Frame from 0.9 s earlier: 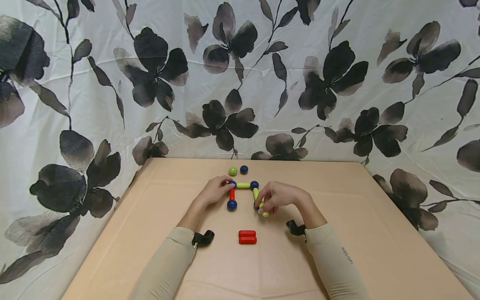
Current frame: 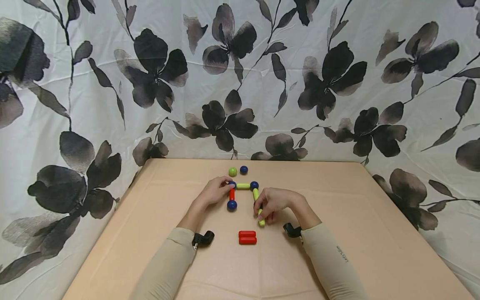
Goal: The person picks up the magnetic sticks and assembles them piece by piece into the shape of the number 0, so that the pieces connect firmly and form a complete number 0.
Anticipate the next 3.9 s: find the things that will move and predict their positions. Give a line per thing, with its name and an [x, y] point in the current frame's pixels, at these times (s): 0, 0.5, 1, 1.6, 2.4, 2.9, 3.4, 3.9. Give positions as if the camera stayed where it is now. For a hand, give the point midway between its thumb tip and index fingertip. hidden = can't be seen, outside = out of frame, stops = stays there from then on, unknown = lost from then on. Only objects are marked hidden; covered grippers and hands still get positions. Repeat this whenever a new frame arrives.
left hand: [232, 184] [232, 184] [232, 184] [232, 184] [228, 182] [233, 180] [243, 203] [249, 230]
right hand: [256, 220] [256, 218] [253, 190] [253, 200] stops

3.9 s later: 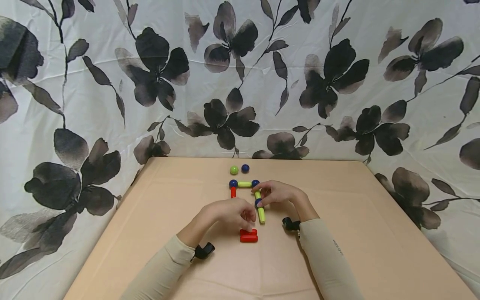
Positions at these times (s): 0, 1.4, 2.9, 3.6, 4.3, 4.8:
red magnetic stick: [248, 232] [242, 208] [233, 215] stops
left hand: [250, 228] [245, 210] [237, 182] stops
right hand: [253, 200] [253, 200] [253, 200] [254, 199] [251, 168] [245, 164]

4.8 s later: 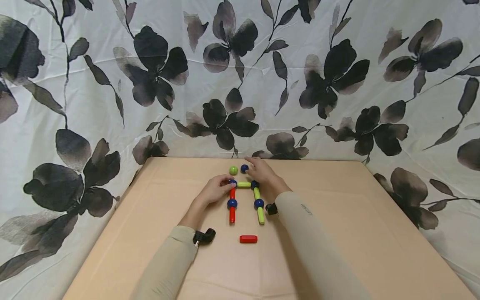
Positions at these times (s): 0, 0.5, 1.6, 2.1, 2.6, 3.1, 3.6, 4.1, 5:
blue magnetic ball: [245, 168] [245, 170] [252, 174] [258, 204] [259, 223] [261, 226] stops
right hand: [244, 165] [241, 170] [246, 176] [255, 208] [255, 227] [256, 230] [257, 230] [248, 190] [250, 185]

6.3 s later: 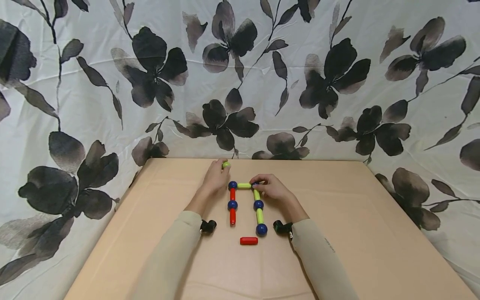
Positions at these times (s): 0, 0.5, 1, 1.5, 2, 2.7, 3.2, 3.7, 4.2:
red magnetic stick: [249, 241] [249, 241] [249, 241] [249, 241] [249, 241] [249, 241] [249, 241] [248, 240] [247, 231]
lime green magnetic ball: [225, 165] [224, 183] [229, 212] [232, 228] stops
left hand: [226, 163] [226, 185] [229, 215] [235, 230] [235, 231] [235, 185] stops
right hand: [250, 185] [250, 186] [250, 185] [250, 185] [250, 185] [250, 186] [251, 182] [244, 232] [243, 235]

